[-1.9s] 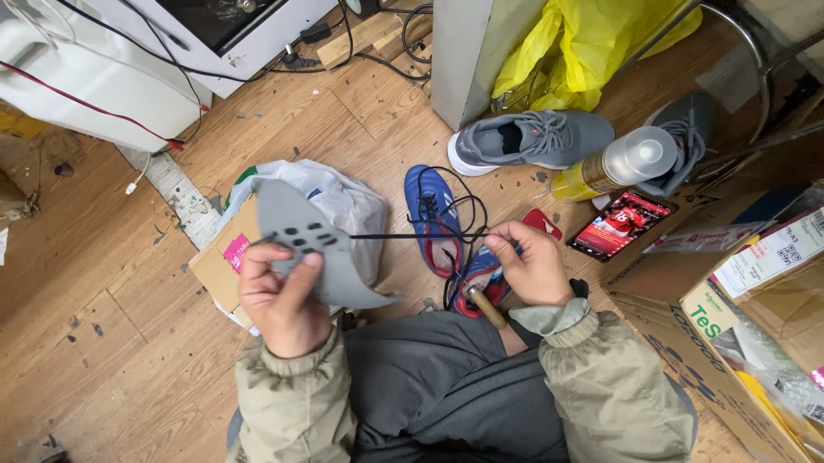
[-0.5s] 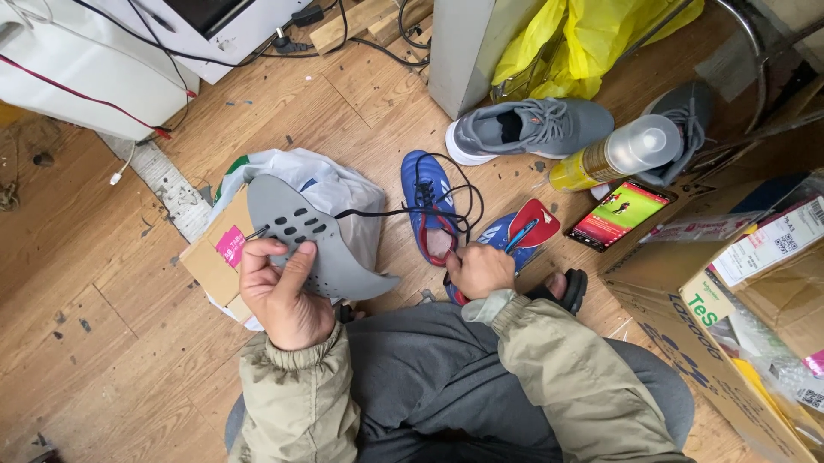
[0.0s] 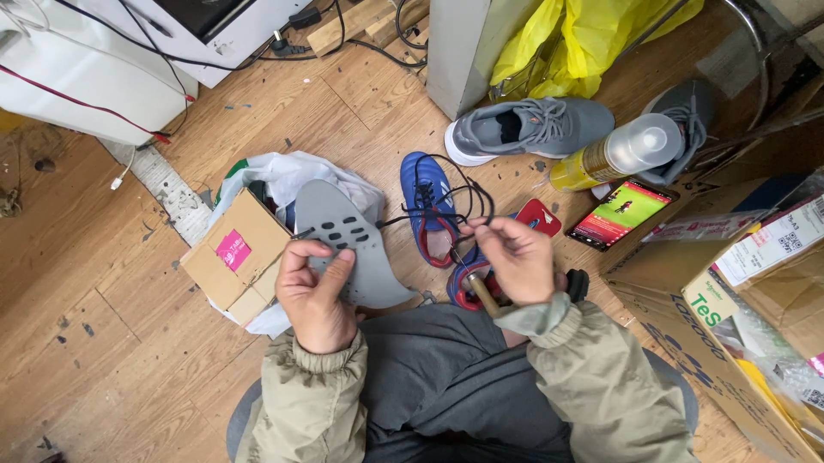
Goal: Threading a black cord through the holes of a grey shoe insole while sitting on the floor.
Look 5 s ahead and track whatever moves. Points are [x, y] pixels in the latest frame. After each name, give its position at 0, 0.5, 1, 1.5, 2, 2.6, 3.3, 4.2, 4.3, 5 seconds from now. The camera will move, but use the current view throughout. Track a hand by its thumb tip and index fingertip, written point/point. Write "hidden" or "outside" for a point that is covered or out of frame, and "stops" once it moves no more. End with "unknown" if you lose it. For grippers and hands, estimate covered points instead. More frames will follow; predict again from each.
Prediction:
grey perforated insole: [350, 248] [420, 261] [435, 261] [434, 258] [432, 258] [429, 262] [435, 273] [434, 275] [434, 277] [429, 265]
black cord: [431, 216] [494, 226] [503, 247] [492, 226] [467, 247] [467, 253] [461, 263] stops
left hand: [345, 252]/[322, 257] [428, 272]/[415, 271] [447, 286]/[422, 249] [450, 285]/[430, 255] [449, 276]/[426, 259] [447, 274]/[426, 270] [445, 271]/[424, 269] [437, 269]/[417, 267] [438, 269]/[418, 267] [447, 276]/[437, 276]
right hand: [479, 232]/[469, 224] [512, 248]/[486, 255] [512, 245]/[497, 243] [504, 236]/[489, 239] [482, 254]/[467, 245] [478, 258]/[466, 252] [462, 270]/[455, 268] stops

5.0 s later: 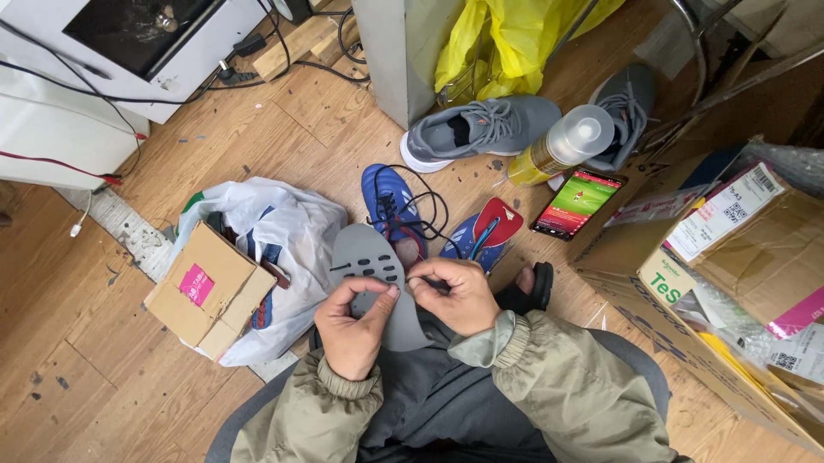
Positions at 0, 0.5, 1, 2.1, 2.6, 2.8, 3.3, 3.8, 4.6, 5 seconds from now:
black cord: [409, 280] [416, 282] [413, 274] [389, 269] [394, 275] [394, 271] [395, 271] [403, 283] [419, 268] [425, 262]
left hand: [398, 291]/[387, 293] [401, 296]/[396, 284] [407, 299]/[399, 282] [398, 289]/[391, 278] [384, 278]/[368, 269] [384, 275]/[383, 274] [384, 279]/[378, 268] [389, 280]/[379, 268] stops

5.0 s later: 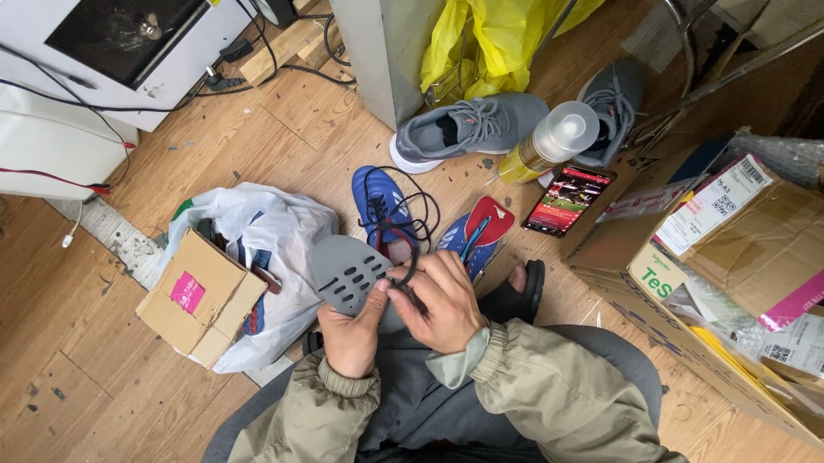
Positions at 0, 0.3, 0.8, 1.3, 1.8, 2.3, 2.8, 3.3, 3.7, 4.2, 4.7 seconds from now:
black cord: [411, 264] [410, 263] [410, 270] [414, 282] [407, 288] [404, 290] [408, 286] [403, 282] [405, 273] [401, 287] [405, 290]
left hand: [380, 285]/[373, 272] [380, 286]/[373, 275] [381, 288]/[376, 278] [384, 291]/[377, 278] [383, 289]/[378, 280] [384, 292]/[382, 290] stops
right hand: [391, 288]/[387, 273] [393, 287]/[388, 279] [392, 294]/[387, 277] [397, 304]/[388, 292] [399, 303]/[391, 293] [394, 300]/[400, 299] [394, 297]/[398, 289] [397, 296]/[404, 292] [395, 294]/[402, 280] [393, 301]/[398, 297] [395, 308]/[400, 304]

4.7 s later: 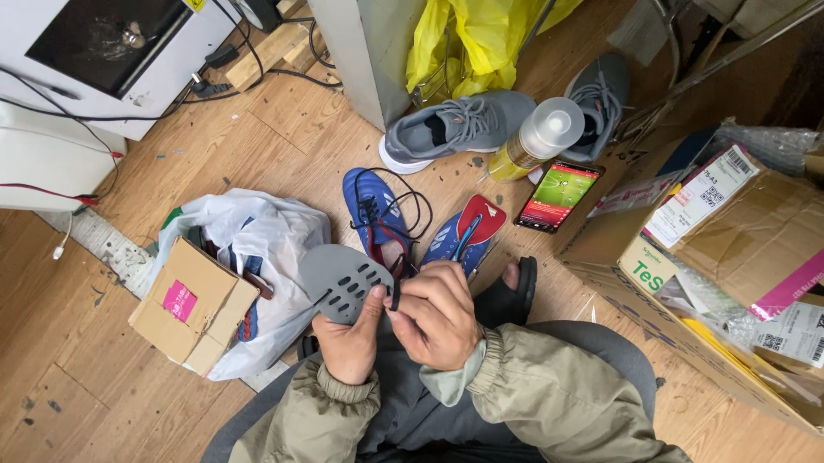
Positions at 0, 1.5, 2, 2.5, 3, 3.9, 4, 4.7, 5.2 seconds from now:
black cord: [397, 291] [405, 276] [389, 265] [399, 268] [402, 257] [392, 269] [401, 266] [396, 276] [389, 281]
left hand: [378, 292]/[379, 294] [389, 297]/[381, 283] [383, 296]/[381, 275] [384, 297]/[384, 279] [385, 298]/[384, 281] [383, 293]/[386, 279] [377, 294]/[379, 286] [378, 297]/[378, 286] [371, 292]/[370, 279]
right hand: [387, 308]/[391, 305] [399, 291]/[393, 286] [382, 287]/[390, 274] [390, 286]/[389, 285] [388, 287]/[390, 281] [388, 289]/[391, 287] [395, 292]/[396, 285] [389, 293]/[393, 293] [387, 290]/[396, 286]

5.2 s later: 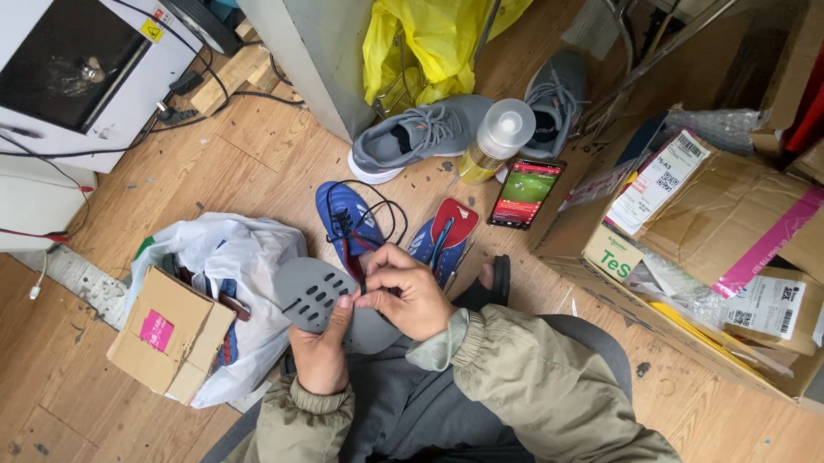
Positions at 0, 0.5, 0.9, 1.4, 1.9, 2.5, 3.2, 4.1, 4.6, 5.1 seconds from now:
grey perforated insole: [328, 301] [323, 297] [305, 295] [306, 294] [314, 289] [350, 361] [370, 338] [373, 312] [345, 302] [358, 293]
black cord: [358, 293] [369, 287] [394, 263] [461, 303] [542, 350] [415, 327] [536, 331] [564, 293] [387, 277] [397, 269]
left hand: [345, 305]/[344, 293] [335, 297]/[333, 289] [312, 284]/[301, 280] [318, 280]/[305, 280] [331, 287]/[327, 275] [375, 387]/[380, 348] [381, 358]/[382, 348] [377, 334]/[376, 331] [354, 327]/[361, 313] [366, 320]/[372, 315]
right hand: [357, 302]/[365, 297] [376, 285]/[374, 288] [456, 250]/[437, 252] unknown

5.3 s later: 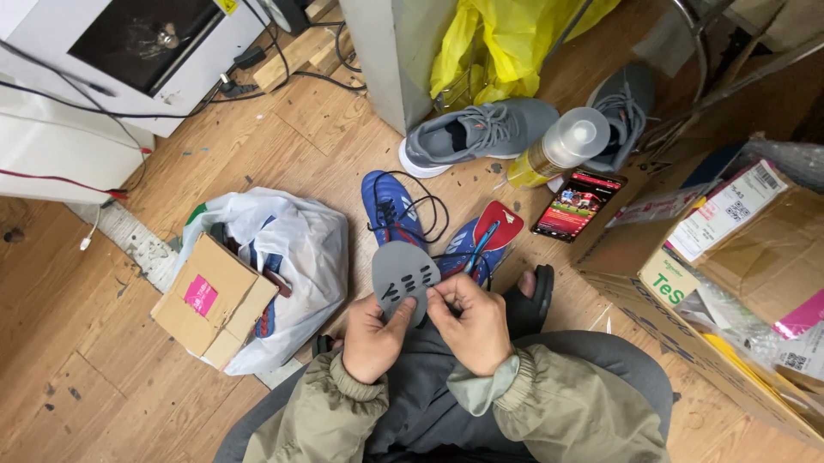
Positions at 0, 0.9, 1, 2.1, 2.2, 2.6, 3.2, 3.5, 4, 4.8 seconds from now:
grey perforated insole: [406, 282] [394, 295] [393, 296] [399, 313] [391, 307] [394, 308] [392, 304] [398, 308] [393, 305] [405, 307]
black cord: [457, 257] [434, 316] [433, 327] [438, 342] [429, 341] [431, 334] [429, 336] [433, 325] [432, 335] [444, 290]
left hand: [409, 306]/[415, 303] [414, 315]/[411, 306] [413, 319]/[411, 309] [418, 341]/[415, 320] [410, 332]/[406, 314] [412, 332]/[410, 318] [412, 329]/[409, 315] [416, 333]/[414, 319] [413, 328]/[412, 317] [424, 327]/[422, 312]
right hand: [432, 298]/[437, 299] [436, 289]/[423, 297] [431, 303]/[418, 301] [434, 298]/[426, 296] [431, 315]/[416, 305] [435, 284]/[437, 294] [429, 304]/[419, 301] [435, 291]/[432, 297] [428, 305]/[428, 308] [445, 274]/[437, 278]

